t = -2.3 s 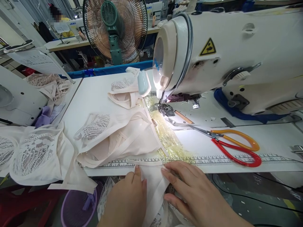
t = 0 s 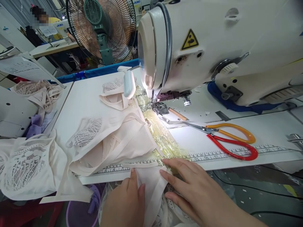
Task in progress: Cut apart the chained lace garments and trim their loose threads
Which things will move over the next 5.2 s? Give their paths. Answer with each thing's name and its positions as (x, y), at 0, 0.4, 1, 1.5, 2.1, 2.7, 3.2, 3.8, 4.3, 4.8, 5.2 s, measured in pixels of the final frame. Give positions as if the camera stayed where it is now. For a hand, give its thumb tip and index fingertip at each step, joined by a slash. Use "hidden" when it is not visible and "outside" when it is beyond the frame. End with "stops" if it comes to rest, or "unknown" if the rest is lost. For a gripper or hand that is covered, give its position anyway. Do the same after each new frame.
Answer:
red and orange scissors: (220, 136) (220, 136) (220, 136) (220, 136) (220, 136) (220, 136) (220, 136) (220, 136) (220, 136) (217, 136) outside
cream lace bra: (151, 192) (152, 192) (155, 192) (157, 193) outside (17, 172) (42, 147) stops
cream lace bra: (115, 134) (115, 134) (115, 134) (115, 134) (115, 134) (103, 165) (125, 217) outside outside outside outside
left hand: (137, 183)/(134, 170) (136, 183)/(134, 170) (138, 185)/(135, 170) (138, 193)/(136, 172) unknown
right hand: (168, 186)/(161, 174) (168, 186)/(161, 175) (164, 193)/(158, 178) (164, 203)/(158, 180) (150, 131)/(149, 130) (145, 212)/(157, 186) unknown

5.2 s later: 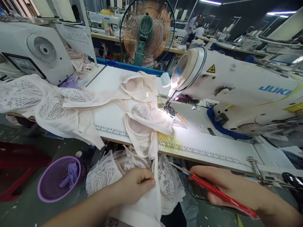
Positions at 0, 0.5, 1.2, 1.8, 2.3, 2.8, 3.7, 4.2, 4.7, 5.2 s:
red and orange scissors: (208, 186) (186, 176) (186, 175) (190, 187) (182, 191) (177, 190) (195, 194) (192, 193) (187, 201) (191, 201)
cream lace bra: (140, 208) (135, 206) (141, 202) (160, 211) (159, 211) (162, 207) (160, 194) (152, 189) (156, 200) (152, 196)
left hand: (155, 182)/(147, 188) (150, 181)/(141, 187) (152, 176)/(147, 184) (163, 180)/(170, 187) (167, 185)/(171, 193) (168, 190)/(179, 197) (154, 172)/(147, 154) (152, 166)/(148, 161) (171, 184)/(169, 190) (174, 180)/(163, 182)
right hand: (203, 197)/(205, 190) (186, 195)/(190, 178) (182, 193)/(189, 177) (183, 198)/(174, 193) (173, 200)/(177, 195) (173, 195)/(179, 193) (180, 188)/(176, 188) (176, 184)/(177, 187) (172, 191)/(181, 195) (176, 193)/(177, 197)

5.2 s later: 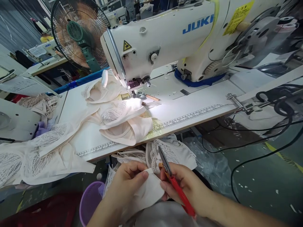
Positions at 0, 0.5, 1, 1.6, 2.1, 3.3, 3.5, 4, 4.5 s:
red and orange scissors: (173, 181) (187, 191) (187, 187) (189, 173) (130, 129) (141, 137) (147, 142) (150, 148) (141, 138)
cream lace bra: (148, 192) (153, 192) (153, 192) (150, 189) (138, 186) (125, 162) (130, 158) (132, 158) (126, 154)
left hand: (151, 171)/(148, 176) (154, 175)/(154, 179) (154, 172)/(151, 176) (153, 169)/(151, 175) (138, 165)/(136, 170) (121, 142)/(123, 136) (122, 144)/(127, 148) (120, 150)/(123, 148) (117, 140)/(117, 137)
right hand: (156, 183)/(164, 182) (186, 215)/(196, 197) (181, 209)/(196, 191) (175, 177)/(191, 176) (124, 136)/(133, 132) (148, 134)/(147, 137) (152, 137)/(148, 141) (148, 147)/(146, 150) (145, 138)/(145, 140)

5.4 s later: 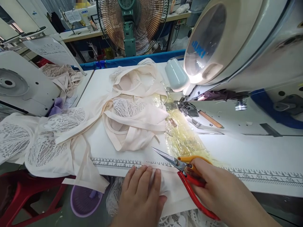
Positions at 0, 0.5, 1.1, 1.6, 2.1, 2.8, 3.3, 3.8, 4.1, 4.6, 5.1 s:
red and orange scissors: (187, 172) (189, 172) (191, 203) (187, 198) (187, 197) (187, 194) (187, 194) (188, 194) (189, 195) (197, 196) outside
cream lace bra: (173, 195) (174, 193) (175, 188) (172, 188) (170, 189) (173, 189) (172, 186) (172, 183) (173, 186) (182, 212) outside
left hand: (162, 191)/(161, 174) (163, 187)/(165, 172) (161, 184)/(165, 171) (161, 185)/(167, 173) (162, 185)/(167, 173) (160, 184)/(167, 171) (157, 183)/(167, 171) (157, 182)/(167, 171) (156, 183)/(167, 171) (159, 186)/(167, 173) (133, 208)/(132, 192)
right hand: (194, 176)/(203, 183) (194, 173)/(203, 185) (198, 188)/(187, 190) (201, 187)/(194, 194) (203, 191)/(190, 194) (202, 191)/(190, 191) (204, 192)/(196, 196) (202, 189)/(197, 196) (204, 191)/(195, 195) (209, 191)/(203, 198) outside

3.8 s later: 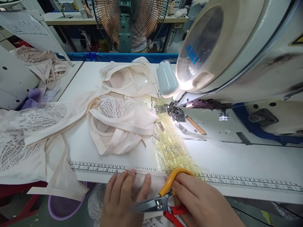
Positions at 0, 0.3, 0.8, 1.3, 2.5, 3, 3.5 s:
red and orange scissors: (168, 201) (169, 202) (176, 203) outside hidden hidden outside
cream lace bra: (154, 191) (155, 194) (160, 224) outside hidden hidden hidden
cream lace bra: (122, 109) (122, 109) (122, 109) (122, 109) (122, 109) (123, 113) (101, 166)
left hand: (139, 188)/(150, 177) (139, 190)/(150, 178) (141, 193)/(150, 179) (112, 216)/(113, 198) unknown
right hand: (182, 196)/(176, 203) (183, 198)/(175, 201) (188, 198)/(182, 206) outside unknown

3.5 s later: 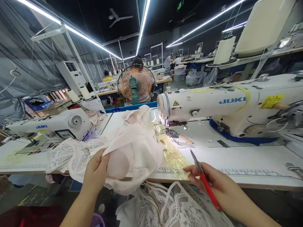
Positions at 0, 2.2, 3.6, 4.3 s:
red and orange scissors: (204, 178) (218, 226) (198, 220) (210, 218)
cream lace bra: (133, 158) outside outside outside
left hand: (110, 150)/(113, 148) (177, 218)/outside (169, 211)/(177, 224) outside
right hand: (188, 177)/(191, 175) outside outside/(195, 225) outside

